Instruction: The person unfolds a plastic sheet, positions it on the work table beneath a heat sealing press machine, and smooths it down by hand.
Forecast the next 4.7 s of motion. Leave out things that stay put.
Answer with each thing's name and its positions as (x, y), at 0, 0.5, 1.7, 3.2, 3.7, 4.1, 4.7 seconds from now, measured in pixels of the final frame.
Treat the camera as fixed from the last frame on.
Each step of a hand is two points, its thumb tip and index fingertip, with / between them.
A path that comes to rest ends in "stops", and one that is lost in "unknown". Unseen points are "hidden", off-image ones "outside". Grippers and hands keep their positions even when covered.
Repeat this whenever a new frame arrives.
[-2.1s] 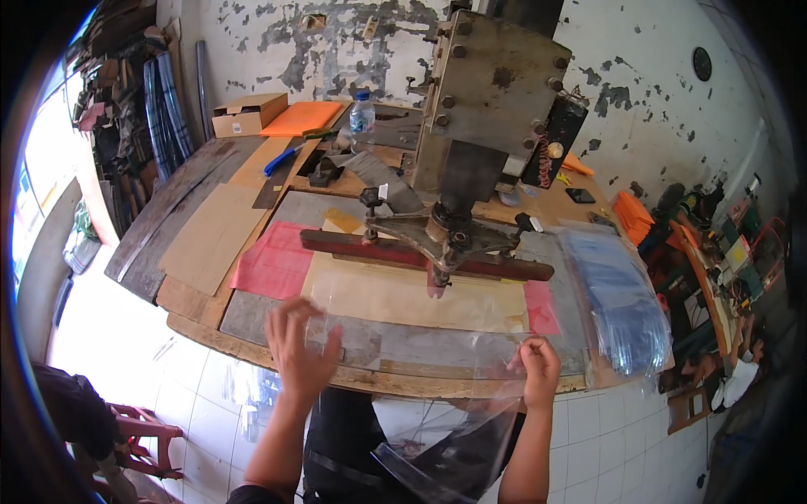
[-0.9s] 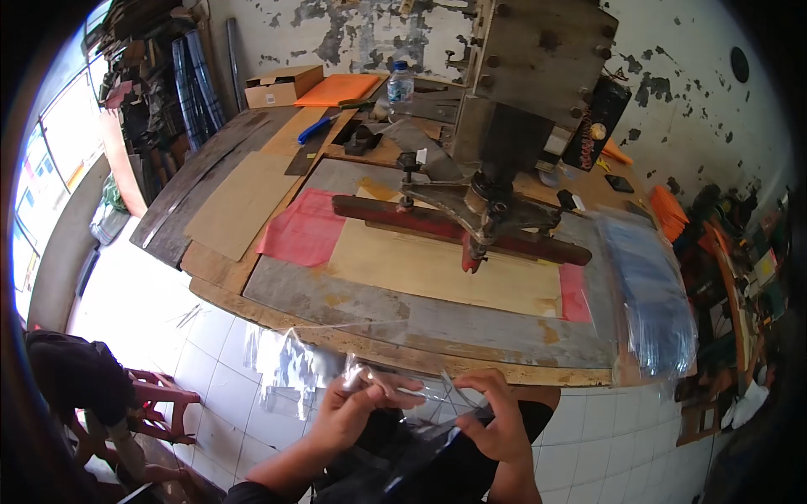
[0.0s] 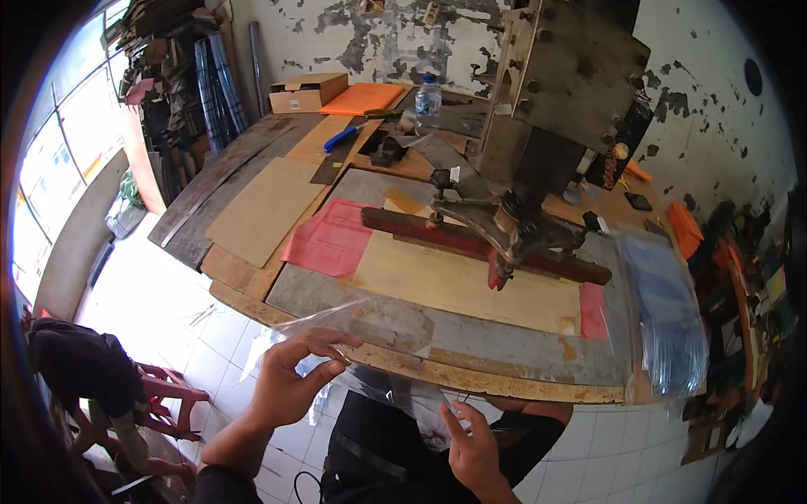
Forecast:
clear plastic sheet: (359, 372) (368, 375) (443, 423) (501, 412) (484, 391) (470, 384) (468, 377)
left hand: (344, 364)/(342, 364) (370, 370)/(373, 364) (466, 409)/(467, 402) (435, 378)/(429, 362) (416, 313)/(404, 304) (412, 300)/(410, 271) (406, 303)/(408, 289)
right hand: (455, 433)/(441, 405) (458, 443)/(456, 416) (471, 428)/(484, 397) (587, 349)/(585, 347) (582, 320)/(578, 319) (564, 323)/(560, 324) (565, 323)/(561, 325)

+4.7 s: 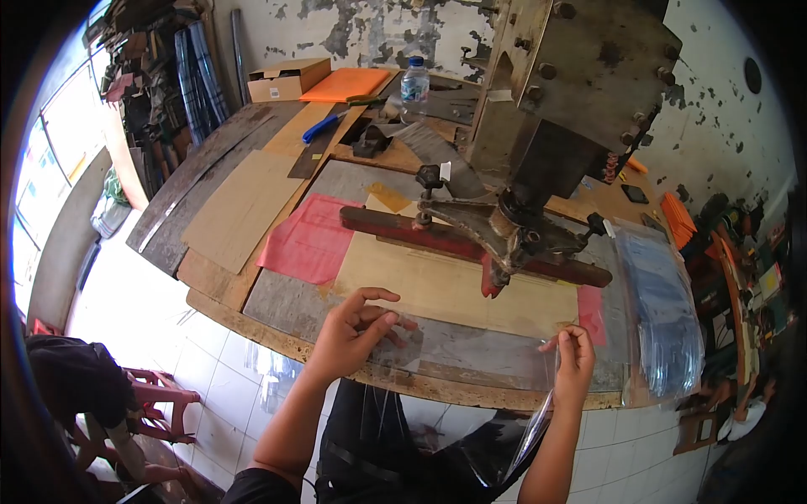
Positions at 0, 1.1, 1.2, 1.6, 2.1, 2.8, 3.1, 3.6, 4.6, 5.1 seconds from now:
left hand: (391, 317)/(394, 300) (386, 311)/(385, 293) (384, 310)/(385, 293) (385, 308)/(387, 292) (382, 307)/(381, 289) (380, 307)/(378, 289) (381, 308)/(379, 292) (380, 311)/(378, 294) (393, 321)/(399, 304) (387, 314)/(392, 297)
right hand: (564, 331)/(559, 333) (565, 348)/(554, 335) (563, 354)/(555, 341) (551, 385)/(559, 372) (560, 372)/(560, 367) (572, 359)/(565, 355) (575, 354)/(572, 340) (570, 349)/(570, 350) (570, 346)/(567, 344) (577, 348)/(573, 345)

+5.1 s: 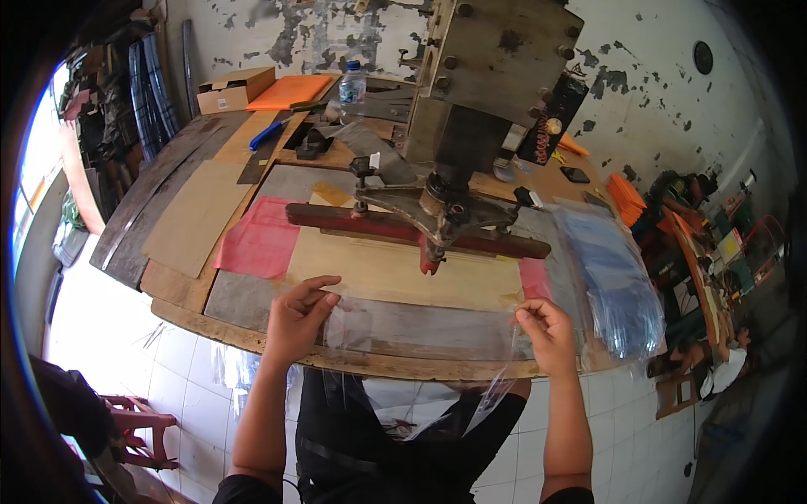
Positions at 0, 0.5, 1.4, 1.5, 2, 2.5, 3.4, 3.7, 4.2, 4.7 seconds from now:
clear plastic sheet: (422, 359) (406, 374) (414, 375) (417, 376) (428, 368) (429, 363) (424, 351) (423, 337) (421, 320) (426, 312)
left hand: (335, 297)/(338, 281) (326, 325)/(327, 322) (304, 341)/(305, 341) (305, 329)/(308, 328) (337, 315)/(336, 313) (338, 311)/(337, 307) (334, 289)/(330, 285) (347, 262)/(345, 250) (352, 262)/(351, 258) (353, 262)/(358, 251)
right hand: (520, 313)/(517, 311) (505, 351)/(504, 347) (516, 362)/(510, 363) (526, 347)/(517, 353) (544, 318)/(532, 328) (541, 314)/(528, 324) (516, 301)/(512, 306) (494, 278)/(498, 277) (492, 279)/(492, 275) (496, 276)/(492, 268)

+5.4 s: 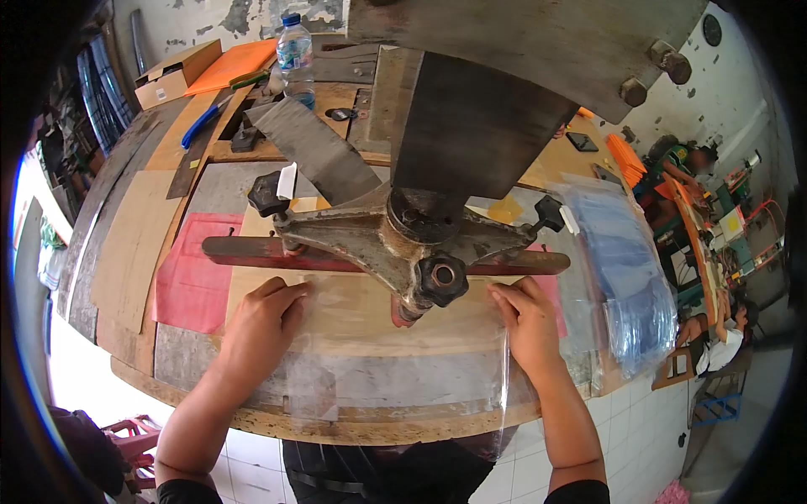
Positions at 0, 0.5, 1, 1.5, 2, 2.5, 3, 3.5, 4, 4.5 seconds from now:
clear plastic sheet: (401, 363) (392, 365) (393, 364) (395, 366) (395, 378) (397, 386) stops
left hand: (299, 304)/(305, 289) (297, 305)/(306, 286) (297, 307)/(305, 286) (299, 306)/(307, 289) (287, 366)/(289, 339) (282, 377)/(280, 360) (276, 378)/(274, 367) (275, 377)/(272, 370) stops
right hand: (497, 297)/(493, 286) (498, 298)/(494, 284) (500, 298)/(495, 283) (501, 298)/(497, 284) (522, 346)/(516, 327) (551, 372)/(548, 353) (555, 370)/(551, 358) stops

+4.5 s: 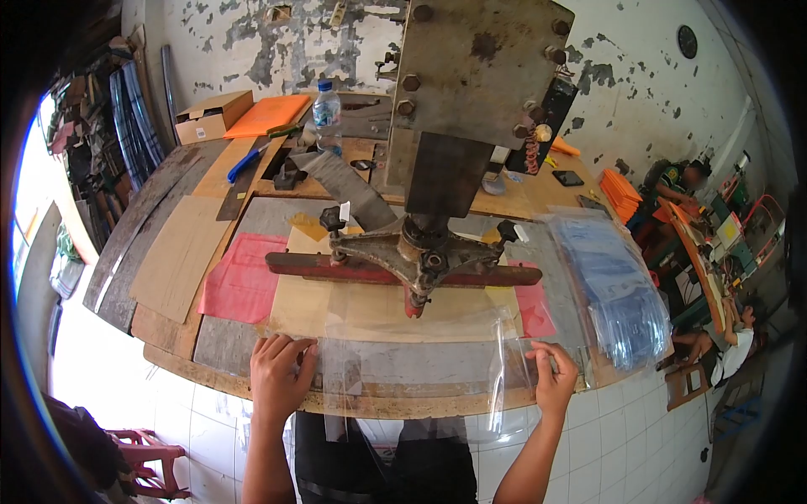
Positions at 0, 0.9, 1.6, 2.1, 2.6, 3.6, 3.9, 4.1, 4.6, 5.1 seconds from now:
clear plastic sheet: (414, 359) (414, 360) (413, 359) (413, 360) (413, 360) (413, 363) (414, 366) (416, 365) (417, 369) (427, 392)
left hand: (312, 349)/(310, 346) (312, 350)/(310, 348) (312, 350)/(311, 347) (312, 350)/(311, 347) (311, 349)/(310, 346) (314, 355)/(309, 341) (326, 362)/(311, 329) (329, 367)/(313, 330) (329, 369)/(316, 334) (341, 369)/(326, 332)
right hand: (540, 349)/(535, 344) (538, 350)/(534, 345) (538, 350)/(534, 345) (537, 350)/(534, 345) (537, 350)/(533, 345) (535, 351)/(532, 346) (534, 345)/(532, 336) (527, 334)/(525, 321) (508, 317)/(505, 304) (535, 370)/(538, 348)

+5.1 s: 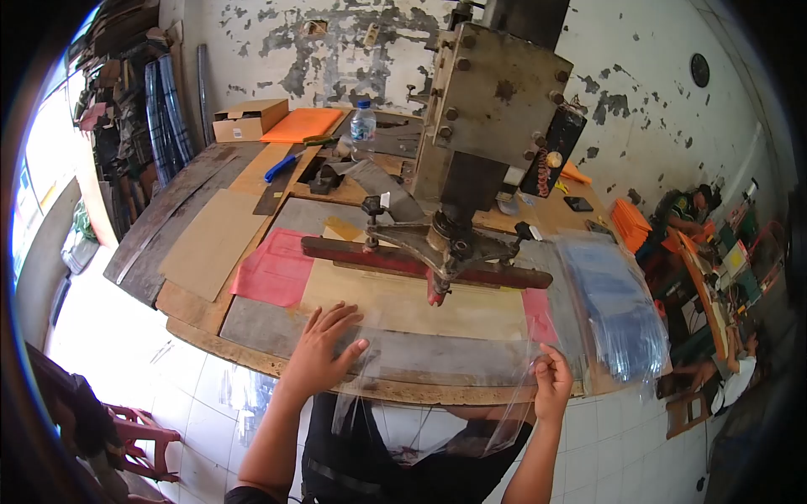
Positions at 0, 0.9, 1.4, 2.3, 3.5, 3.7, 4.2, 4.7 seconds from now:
clear plastic sheet: (441, 375) (422, 352) (423, 354) (416, 360) (418, 357) (417, 358) (418, 364) (437, 368)
left hand: (366, 348)/(355, 315) (339, 338)/(335, 319) (339, 336)/(335, 317) (340, 341)/(339, 317) (333, 333)/(335, 312) (333, 333)/(334, 311) (337, 336)/(342, 329) (319, 336)/(336, 345)
right hand: (539, 363)/(541, 346) (520, 359)/(528, 344) (519, 359)/(527, 342) (515, 350)/(521, 338) (517, 351)/(521, 340) (516, 352)/(521, 341) (514, 358)/(523, 325) (588, 364)/(582, 324)

